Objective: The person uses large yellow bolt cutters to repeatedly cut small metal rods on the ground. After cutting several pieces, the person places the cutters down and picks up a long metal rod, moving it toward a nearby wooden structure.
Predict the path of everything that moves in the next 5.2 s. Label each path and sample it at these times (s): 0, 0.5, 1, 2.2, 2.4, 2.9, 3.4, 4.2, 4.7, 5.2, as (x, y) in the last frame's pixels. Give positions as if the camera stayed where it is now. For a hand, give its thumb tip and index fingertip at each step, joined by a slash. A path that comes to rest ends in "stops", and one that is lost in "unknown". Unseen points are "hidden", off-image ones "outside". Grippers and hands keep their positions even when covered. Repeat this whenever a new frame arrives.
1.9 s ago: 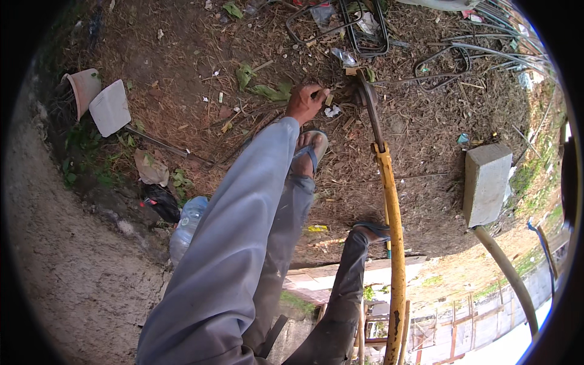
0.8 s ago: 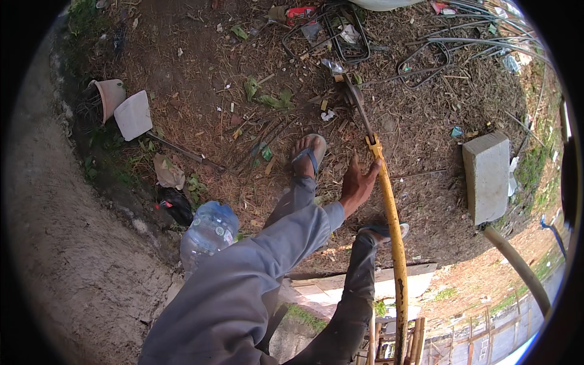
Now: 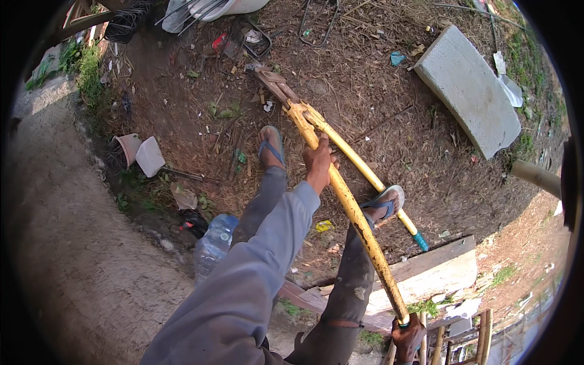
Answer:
large yellow bolt cutters: (330, 160) (337, 156) (335, 153) (347, 143) (342, 145) (346, 148) (341, 145) (340, 145) (319, 144) (322, 159)
short thin metal rod: hidden hidden hidden (262, 89) (265, 89) (264, 89) (249, 85) (232, 101) hidden hidden
left hand: (326, 135)/(326, 142) (331, 136)/(328, 140) (333, 134)/(330, 139) (260, 94)/(257, 93) (261, 92)/(259, 94) (260, 91)/(258, 96) (247, 89)/(247, 92) (232, 111)/(228, 112) (274, 115)/(290, 130) (303, 114)/(312, 128)
right hand: (395, 321)/(405, 321) (410, 279)/(427, 265) (412, 260)/(432, 244) (419, 319)/(428, 318) (396, 357)/(407, 353) outside (415, 251)/(432, 238) (416, 291)/(427, 294) (372, 347)/(388, 345) (364, 336)/(377, 342)

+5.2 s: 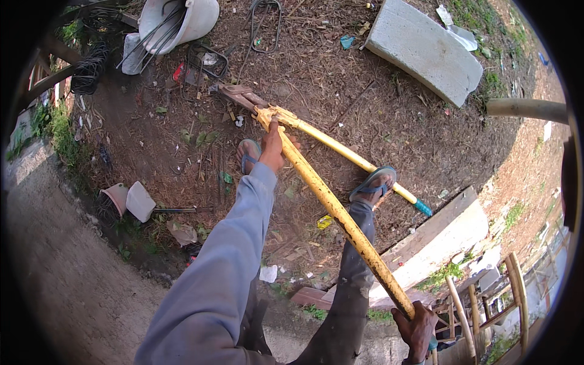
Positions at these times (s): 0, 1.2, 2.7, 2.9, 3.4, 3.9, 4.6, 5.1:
large yellow bolt cutters: (301, 151) (348, 109) (306, 97) stops
long rusty metal rod: (346, 109) (319, 144) (313, 163) (293, 152) (248, 183) (252, 180) (229, 178) (208, 153)
left hand: (273, 119)/(285, 130) (307, 174)/(301, 169) (286, 258)/(287, 264) (226, 253)/(230, 242) (256, 291)/(238, 273) (306, 275)/(283, 273) (311, 274)/(307, 272) (306, 274)/(303, 272)
right hand: (397, 312)/(412, 314) (375, 166)/(378, 163) (306, 208)/(300, 213) (281, 205)/(278, 208) (259, 215)/(251, 198) (256, 199)/(241, 189) (223, 198)/(217, 186) (207, 182)/(203, 173)

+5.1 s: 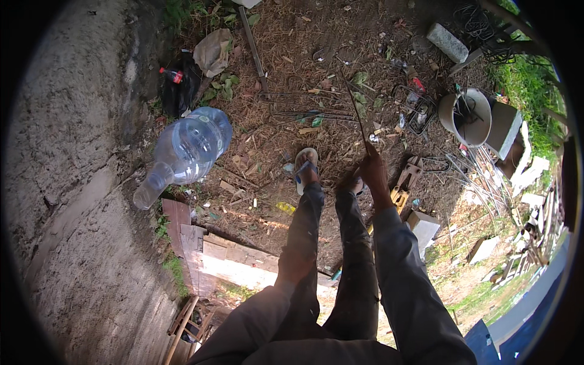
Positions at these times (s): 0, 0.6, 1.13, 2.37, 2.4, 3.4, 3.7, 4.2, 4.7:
long rusty metal rod: (359, 120) (265, 134) (236, 204) (125, 170) (115, 162) hidden hidden hidden hidden
flat metal rebar bending tool: (253, 47) (253, 47) (253, 47) hidden hidden outside (446, 18) outside outside
left hand: (316, 254)/(301, 245) (284, 173)/(305, 170) (256, 154)/(264, 153) (109, 137)/(136, 131) (104, 126)/(132, 119) unknown
right hand: (366, 157)/(365, 143) (349, 213)/(351, 201) (294, 71)/(301, 68) unknown

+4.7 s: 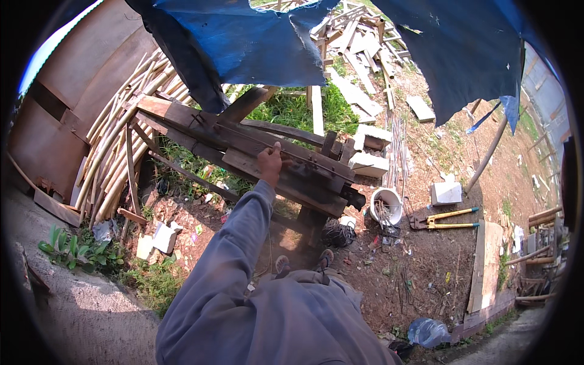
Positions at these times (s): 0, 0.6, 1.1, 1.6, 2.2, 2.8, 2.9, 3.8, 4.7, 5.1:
flat metal rebar bending tool: (385, 283) (400, 272) (383, 237) (387, 237) (380, 232) (385, 225) (386, 223) (389, 155) (367, 147) (367, 149)
left hand: (277, 142)/(281, 151) (256, 152)/(252, 160) (245, 160)/(235, 159) (239, 155)/(229, 155) (242, 154)/(231, 154) (244, 160)/(232, 160) (245, 156)/(233, 156) (247, 144)/(228, 150) (253, 145)/(230, 150) (253, 145)/(231, 150)
right hand: (361, 310)/(366, 305) (391, 276)/(399, 269) (388, 259)/(394, 243) (389, 253)/(393, 237) (384, 248)/(388, 232) (388, 242)/(393, 225) (390, 240)/(394, 224) (392, 144)/(398, 152) (367, 131)/(374, 136) (365, 132)/(374, 137)

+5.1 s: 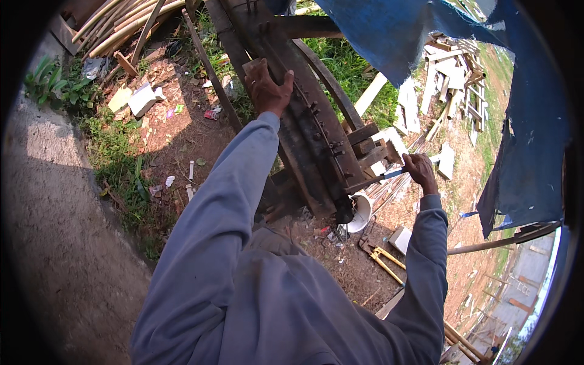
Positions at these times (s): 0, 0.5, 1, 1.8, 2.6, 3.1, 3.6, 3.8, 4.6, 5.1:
long rusty metal rod: (303, 102) (304, 102) (304, 100) (304, 97) (306, 94) (307, 94) (307, 93) (304, 91) (309, 104) (318, 127)
flat metal rebar bending tool: (392, 174) (394, 168) (393, 186) (385, 218) (355, 247) (335, 253) (321, 253) (328, 253) (287, 269) (223, 289)
left hand: (290, 74)/(262, 61) (291, 74)/(264, 61) (290, 72)/(265, 59) (292, 72)/(268, 59) (297, 72)/(275, 57) (299, 71)/(276, 57) (298, 72)/(276, 58) (296, 72)/(275, 59) (325, 188)/(328, 178) (332, 178)/(332, 173)
right hand: (404, 156)/(406, 166) (402, 158)/(401, 149) (406, 168)/(405, 180) (395, 217)/(399, 219) (370, 256)/(362, 260) (348, 266)/(338, 268) (331, 266)/(320, 267) (341, 263)/(329, 266) (281, 280)/(267, 275) (219, 296)/(208, 288)

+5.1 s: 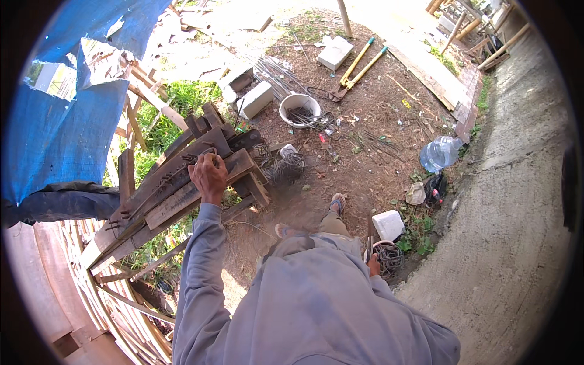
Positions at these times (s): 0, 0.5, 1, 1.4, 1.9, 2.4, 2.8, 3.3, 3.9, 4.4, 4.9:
long rusty metal rod: (169, 180) (170, 184) (162, 184) (161, 178) (365, 48) (457, 85) hidden hidden hidden hidden hidden
flat metal rebar bending tool: (370, 246) (388, 215) (403, 218) (390, 221) (387, 216) (388, 250) (399, 246) (393, 229) (403, 197) (399, 150) (352, 107)
left hand: (218, 157)/(214, 157) (207, 157)/(200, 161) (195, 150)/(190, 163) (198, 147)/(194, 161) (366, 39)/(360, 62) (448, 64)/(445, 78) (445, 179)/(437, 162) (329, 191)/(322, 203) (312, 173)/(312, 180) (328, 151)/(320, 171) (325, 156)/(325, 163)
right hand: (376, 251)/(370, 261) (394, 218)/(385, 232) (407, 224)/(396, 234) (396, 225)/(387, 238) (393, 221)/(383, 233) (392, 253)/(380, 262) (403, 252)/(390, 257) (396, 232)/(391, 245) (401, 200)/(403, 204) (403, 153)/(406, 155) (367, 111)/(362, 108)

